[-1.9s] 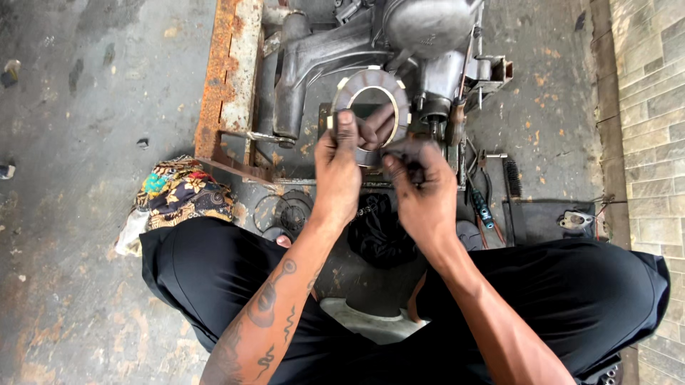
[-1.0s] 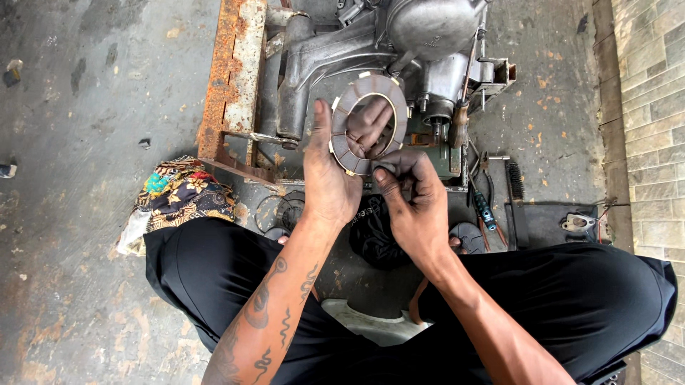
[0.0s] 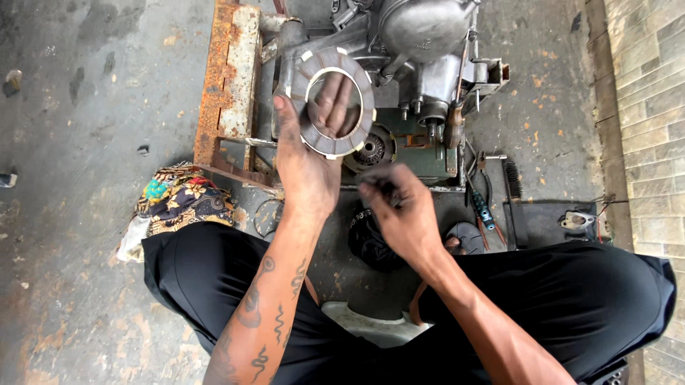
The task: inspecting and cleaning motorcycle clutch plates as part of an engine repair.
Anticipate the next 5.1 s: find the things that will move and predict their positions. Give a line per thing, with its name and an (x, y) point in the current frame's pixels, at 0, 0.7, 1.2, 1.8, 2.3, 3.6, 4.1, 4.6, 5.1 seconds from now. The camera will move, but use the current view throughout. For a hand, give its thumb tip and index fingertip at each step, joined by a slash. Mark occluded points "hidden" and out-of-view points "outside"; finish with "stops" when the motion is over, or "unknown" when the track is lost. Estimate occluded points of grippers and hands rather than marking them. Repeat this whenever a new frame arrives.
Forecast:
ring-shaped clutch friction plate: (334, 103) (360, 123) (362, 124) (351, 118) (363, 125) (362, 126) (351, 122) (365, 130) (353, 134)
small folded piece of sandpaper: (377, 184) (397, 150) (379, 159) (374, 163) (382, 157) (377, 159) (399, 151) (394, 161) (381, 168)
left hand: (274, 103)/(324, 101) (316, 106)/(360, 102) (322, 110)/(349, 153) (305, 106)/(340, 145) (318, 116)/(361, 107) (327, 114)/(358, 105) (308, 108)/(335, 107) (317, 123)/(348, 103) (316, 114)/(353, 77)
right hand: (358, 187)/(360, 180) (392, 150)/(399, 144) (375, 158)/(379, 154) (366, 165)/(373, 159) (381, 147)/(383, 146) (377, 153)/(379, 150) (396, 146)/(402, 142) (388, 149)/(391, 148) (379, 161)/(384, 160)

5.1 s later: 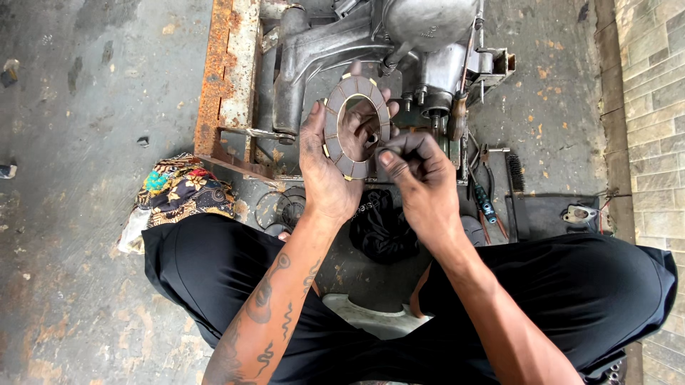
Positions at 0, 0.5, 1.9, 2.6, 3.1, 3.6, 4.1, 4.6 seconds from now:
ring-shaped clutch friction plate: (358, 126) (357, 131) (346, 131) (346, 134) (342, 122) (403, 101) (397, 112) (380, 125)
small folded piece of sandpaper: (385, 161) (374, 170) (364, 177) (363, 178) (413, 152) hidden hidden hidden
left hand: (320, 106)/(358, 69) (320, 108)/(358, 78) (309, 107)/(338, 78) (318, 119)/(336, 83) (289, 103)/(320, 70) (365, 106)/(364, 75) (352, 99)/(361, 113) (312, 83)/(352, 135)
right hand: (383, 154)/(388, 154) (375, 161)/(379, 159) (365, 167)/(372, 166) (363, 168)/(367, 171) (417, 139)/(414, 150) (434, 125)/(430, 140) (429, 128)/(420, 143) (417, 135)/(410, 150)

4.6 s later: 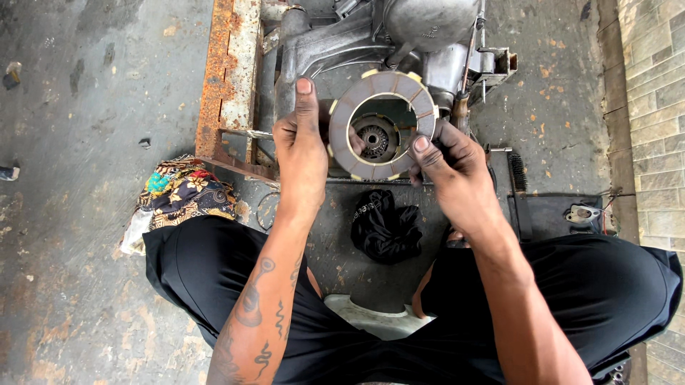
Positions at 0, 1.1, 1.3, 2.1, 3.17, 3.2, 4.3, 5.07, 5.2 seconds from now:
ring-shaped clutch friction plate: (382, 126) (358, 128) (347, 122) (347, 123) (356, 130) (358, 132) (327, 111) (345, 124) (352, 128)
small folded piece of sandpaper: hidden (423, 142) (435, 135) (380, 162) (379, 164) (380, 164) hidden (381, 169) (377, 173)
left hand: (313, 84)/(354, 136) (315, 95)/(381, 85) (300, 93)/(362, 71) (305, 102)/(362, 82) (318, 111)/(368, 87) (324, 112)/(371, 90) (276, 96)/(327, 53) (309, 121)/(343, 68) (319, 127)/(344, 67)
right hand: (419, 136)/(412, 150) (424, 135)/(423, 118) (422, 141)/(446, 97) (378, 163)/(381, 154) (377, 165)/(377, 159) (378, 163)/(378, 157) (363, 215)/(351, 145) (376, 170)/(379, 148) (374, 172)/(377, 163)

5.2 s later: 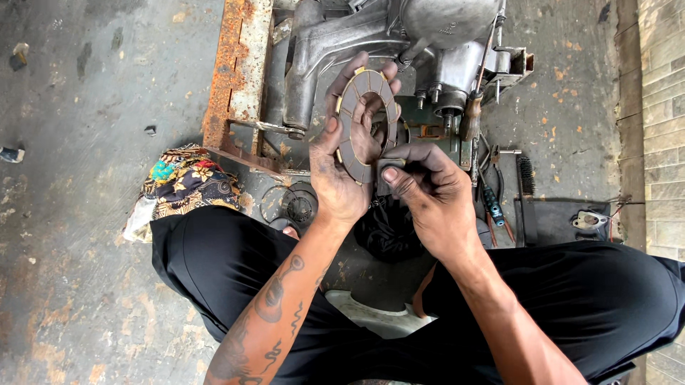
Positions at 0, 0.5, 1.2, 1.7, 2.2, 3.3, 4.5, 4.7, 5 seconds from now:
ring-shaped clutch friction plate: (367, 125) (368, 129) (370, 129) (342, 111) (395, 125) (557, 156) (545, 139) (499, 148) (398, 150)
left hand: (335, 123)/(361, 61) (344, 132)/(364, 69) (346, 126)/(365, 74) (299, 108)/(326, 48) (358, 102)/(386, 61) (507, 127)/(512, 141) (505, 121)/(516, 126) (504, 120)/(518, 124) (327, 86)/(395, 86)
right hand: (386, 172)/(389, 162) (383, 171)/(383, 165) (383, 171)/(383, 165) (390, 177)/(387, 172) (429, 141)/(428, 158) (615, 165)/(599, 176) (599, 146)/(578, 153) (556, 144)/(538, 152) (445, 149)/(438, 164)

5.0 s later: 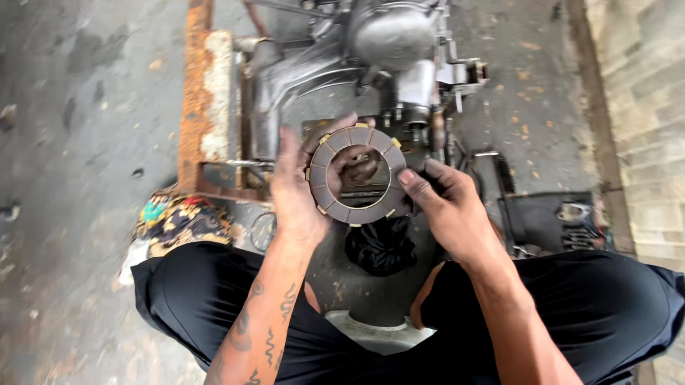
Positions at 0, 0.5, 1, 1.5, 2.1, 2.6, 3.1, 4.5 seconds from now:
ring-shaped clutch friction plate: (358, 175) (233, 180) (267, 159) (279, 156) (287, 155) (285, 155) (239, 147) (294, 156)
small folded piece of sandpaper: hidden hidden (332, 171) (328, 182) (327, 185) (326, 186) (347, 184) (371, 154)
left hand: (279, 126)/(348, 116) (164, 184)/(236, 145) (213, 167)/(272, 123) (231, 159)/(278, 128) (239, 148)/(290, 128) (236, 149)/(291, 120) (174, 156)/(233, 118) (252, 168)/(303, 122)
right hand: (403, 169)/(400, 184) (324, 178)/(313, 149) (327, 181)/(327, 164) (327, 187)/(325, 181) (325, 190)/(322, 182) (326, 190)/(320, 180) (344, 188)/(337, 183) (366, 155)/(361, 126)

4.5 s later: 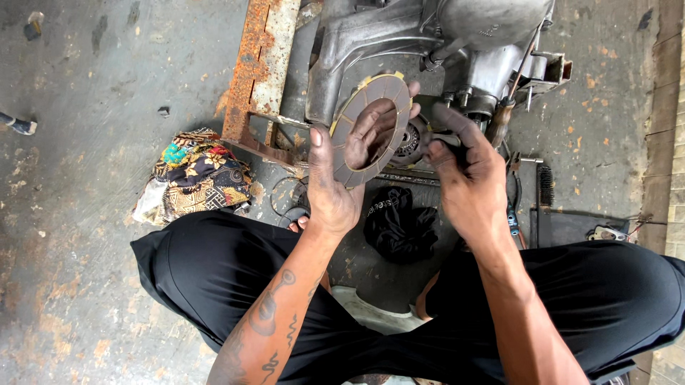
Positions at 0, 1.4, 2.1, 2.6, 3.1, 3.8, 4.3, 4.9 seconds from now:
ring-shaped clutch friction plate: (370, 129) (397, 121) (397, 124) (397, 124) (373, 127) (366, 126) (360, 123) (376, 128)
small folded piece of sandpaper: (444, 141) (396, 165) (408, 154) (405, 155) (405, 153) (393, 164) (392, 166) (409, 158)
left hand: (325, 135)/(386, 93) (370, 153)/(403, 94) (368, 153)/(405, 92) (370, 153)/(404, 92) (322, 124)/(385, 81) (310, 117)/(373, 97) (305, 111)/(363, 93) (319, 112)/(386, 96)
right hand: (439, 141)/(440, 108) (392, 168)/(391, 158) (403, 156)/(400, 147) (401, 158)/(397, 146) (401, 158)/(403, 147) (392, 165)/(395, 158) (388, 169)/(389, 162) (409, 151)/(414, 144)

